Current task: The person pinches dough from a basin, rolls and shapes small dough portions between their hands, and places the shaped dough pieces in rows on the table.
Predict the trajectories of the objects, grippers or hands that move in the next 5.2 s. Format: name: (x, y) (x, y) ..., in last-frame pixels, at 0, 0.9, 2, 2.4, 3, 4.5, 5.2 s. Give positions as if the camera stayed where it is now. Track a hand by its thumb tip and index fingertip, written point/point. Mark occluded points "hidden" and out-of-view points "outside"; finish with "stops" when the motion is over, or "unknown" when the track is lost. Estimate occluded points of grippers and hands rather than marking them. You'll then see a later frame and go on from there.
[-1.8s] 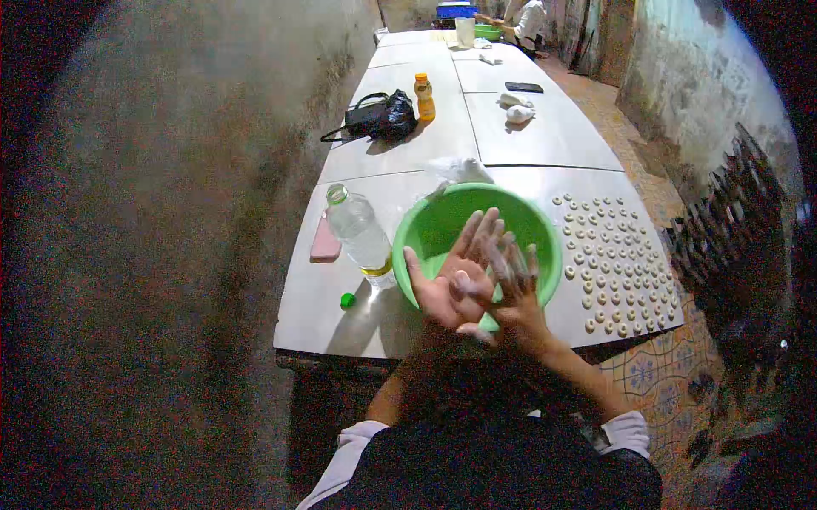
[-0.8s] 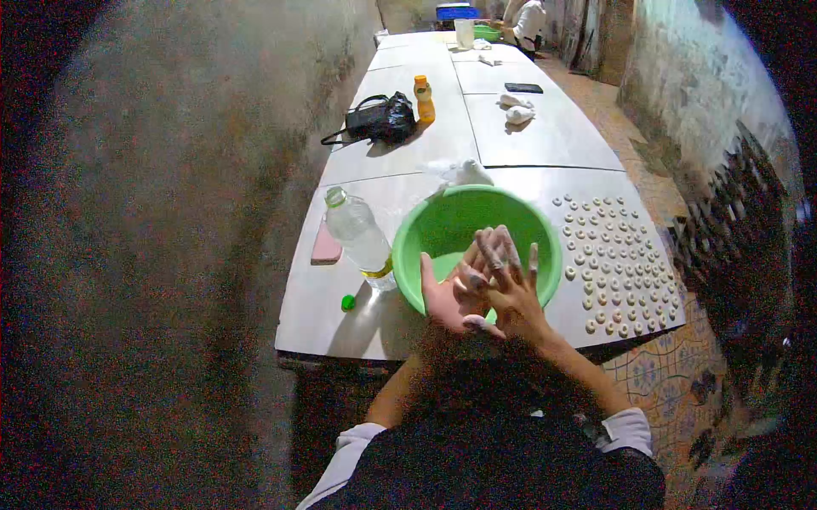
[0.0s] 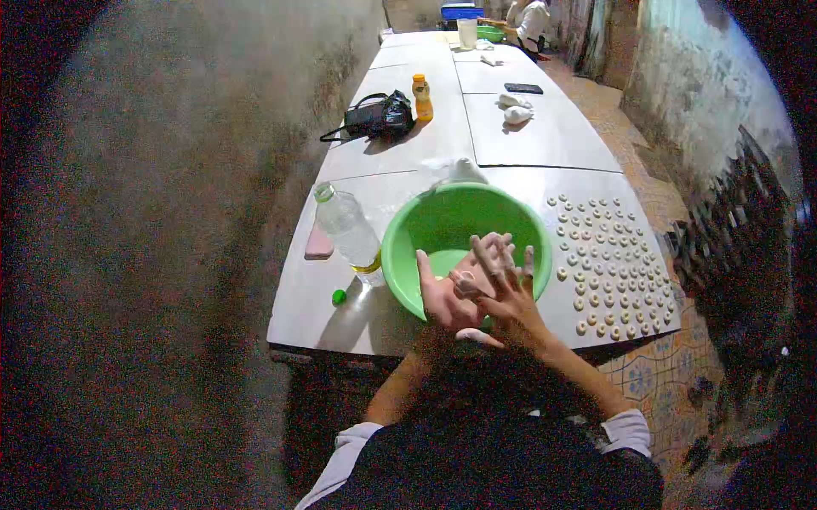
small dough piece: (463, 282) (476, 297) (464, 295) (442, 285) (423, 277) (426, 292) (425, 304)
left hand: (415, 242)/(497, 229) (428, 256)/(502, 242) (415, 247)/(489, 227) (400, 236)/(472, 219) (372, 227)/(448, 202) (369, 244)/(451, 217) (372, 247)/(453, 224)
right hand: (453, 331)/(452, 273) (485, 292)/(486, 284) (466, 324)/(464, 281) (443, 324)/(448, 267) (426, 316)/(429, 272) (429, 315)/(423, 287) (428, 314)/(426, 295)

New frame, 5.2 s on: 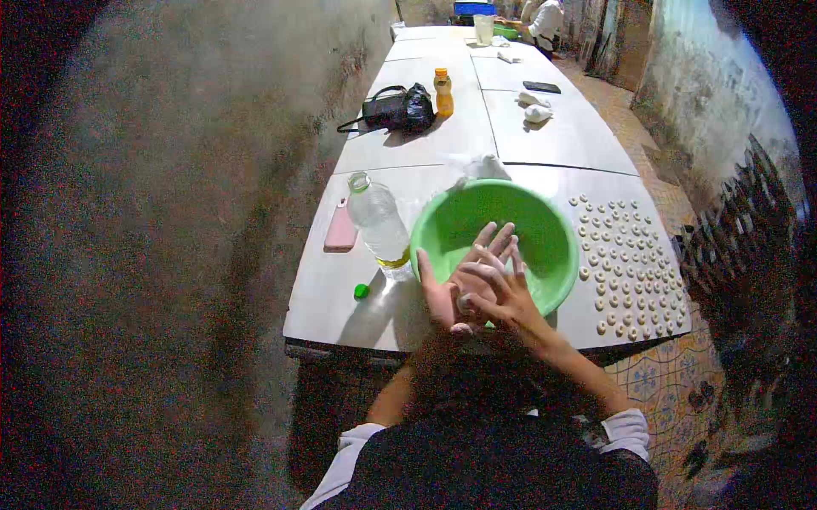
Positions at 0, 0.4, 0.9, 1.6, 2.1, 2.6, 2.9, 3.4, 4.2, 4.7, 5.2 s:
small dough piece: (465, 302) (467, 298) (474, 290) (472, 294) (472, 295) (472, 289) (478, 290) (478, 290) (477, 295) stops
left hand: (412, 242)/(495, 222) (420, 240)/(493, 221) (425, 236)/(498, 221) (427, 234)/(499, 215) (431, 237)/(503, 216) (430, 237)/(501, 216) (429, 237)/(501, 219) (430, 238)/(506, 221) (426, 239)/(502, 221) (440, 244)/(508, 230) (432, 240)/(505, 225)
right hand: (466, 312)/(465, 293) (474, 298)/(471, 283) (485, 286)/(491, 271) (491, 297)/(489, 275) (488, 295)/(469, 278) (486, 291)/(473, 279) (490, 281)/(483, 272) (487, 299)/(476, 265) (483, 299)/(478, 286) (485, 294)/(475, 285) (491, 289)/(474, 268)

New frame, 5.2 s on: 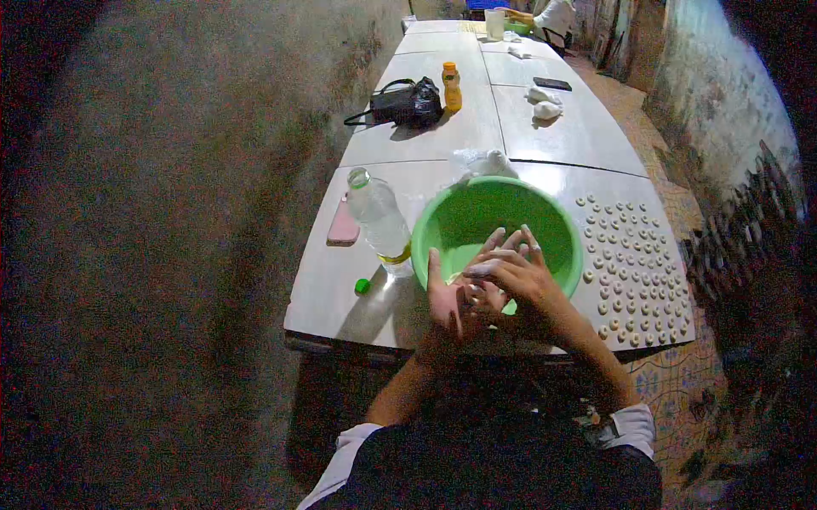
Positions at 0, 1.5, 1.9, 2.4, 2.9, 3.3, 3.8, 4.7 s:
small dough piece: (471, 297) (463, 296) (463, 292) (466, 299) (460, 297) (458, 295) (475, 287) (622, 309)
left hand: (430, 240)/(506, 226) (416, 233)/(483, 212) (417, 234)/(484, 212) (417, 235)/(484, 214) (415, 237)/(483, 216) (414, 238)/(481, 218) (440, 223)/(507, 216) (587, 296)/(598, 289)
right hand: (489, 291)/(472, 269) (482, 300)/(470, 283) (477, 296)/(464, 280) (476, 297)/(464, 283) (468, 293)/(458, 273) (471, 297)/(458, 270) (490, 293)/(488, 268) (618, 307)/(625, 302)

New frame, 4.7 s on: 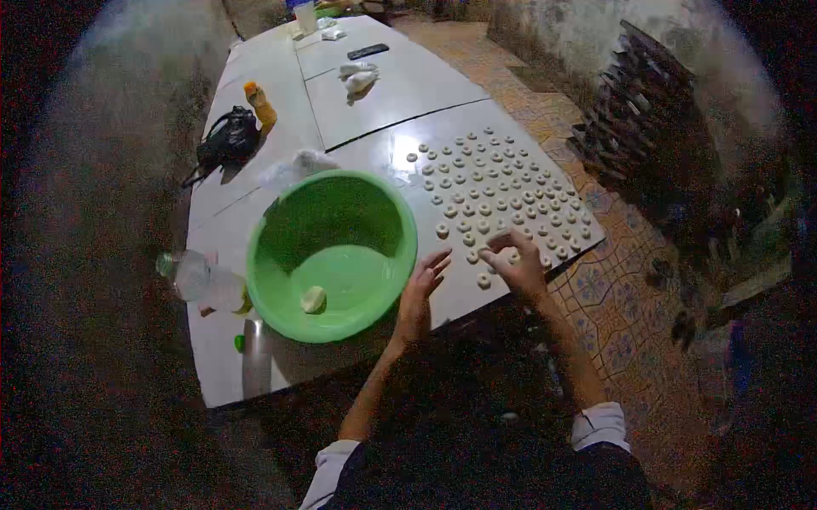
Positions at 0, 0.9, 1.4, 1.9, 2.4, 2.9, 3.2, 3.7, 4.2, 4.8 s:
small dough piece: (486, 252) (452, 251) stops
pale dough lump: (313, 300) (313, 300) (313, 300) (312, 275) (311, 247) (315, 262) (314, 268) (313, 271) (299, 261) hidden
small dough piece: hidden hidden hidden hidden hidden hidden hidden hidden (335, 255) (311, 309)
left hand: (425, 264)/(443, 246) (463, 263)/(440, 242) (403, 264)/(387, 233) (242, 333)/(236, 309) (300, 255)/(304, 232) (304, 267)/(311, 259) (303, 272)/(312, 265) (307, 278)/(313, 273) (285, 267)/(286, 260) (273, 296)/(286, 261)
right hand: (479, 253)/(487, 244) (467, 258)/(463, 243) (420, 255)/(419, 245) (308, 303)/(306, 293) (305, 262)/(298, 243) (317, 267)/(314, 257) (309, 281)/(302, 263) (316, 282)/(311, 276) (341, 245)/(328, 244) (281, 326)/(261, 296)

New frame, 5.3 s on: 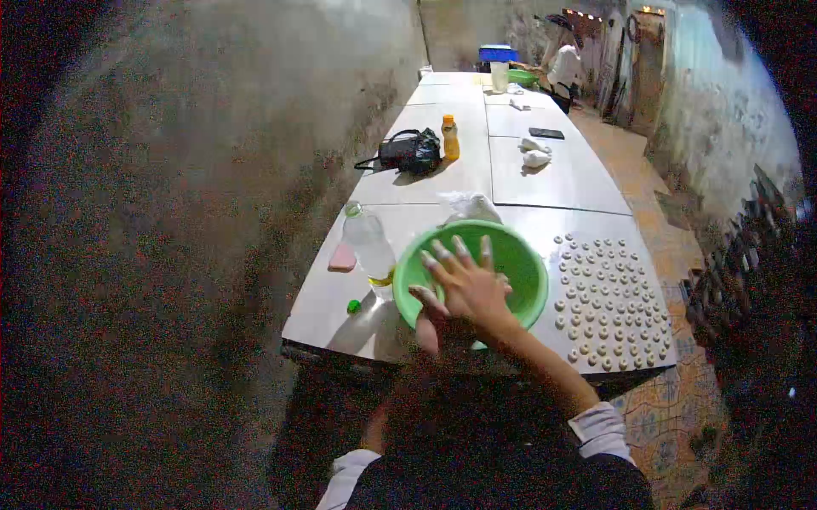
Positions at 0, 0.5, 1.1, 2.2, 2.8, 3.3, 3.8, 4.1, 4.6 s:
left hand: (446, 278)/(492, 269) (455, 272)/(491, 261) (402, 286)/(439, 251) (434, 272)/(460, 263) (420, 258)/(447, 249) (410, 264)/(452, 249) (418, 262)/(462, 256) (426, 268)/(469, 265) (438, 278)/(460, 269)
right hand: (407, 301)/(417, 262) (401, 315)/(406, 273) (383, 325)/(385, 299) (408, 270)/(425, 238) (414, 319)/(420, 274) (399, 265)/(419, 237) (384, 287)/(394, 259) (401, 294)/(409, 274) (426, 293)/(443, 256)

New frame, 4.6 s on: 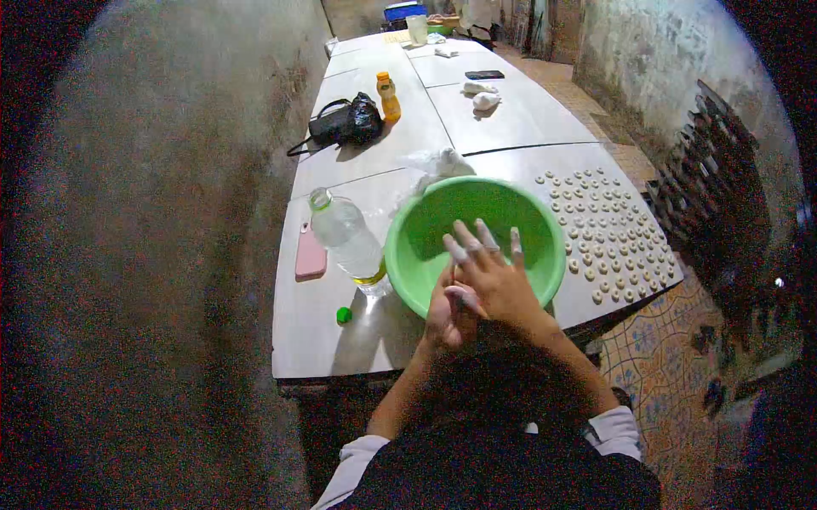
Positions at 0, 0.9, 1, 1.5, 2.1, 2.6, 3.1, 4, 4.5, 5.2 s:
small dough piece: hidden (446, 307) (443, 306) (435, 305) (445, 306) (455, 303) (453, 303) (482, 308) (478, 331) (501, 338)
left hand: (447, 257)/(473, 240) (416, 260)/(463, 235) (428, 259)/(470, 235) (425, 259)/(457, 233) (406, 260)/(467, 230) unknown
right hand: (450, 282)/(457, 231) (452, 354)/(441, 310) (450, 355)/(439, 310) (444, 342)/(436, 302) (441, 303)/(440, 272) (453, 291)/(459, 257) (450, 302)/(458, 276) (512, 354)/(509, 280) (513, 367)/(496, 316) (508, 322)/(502, 310)

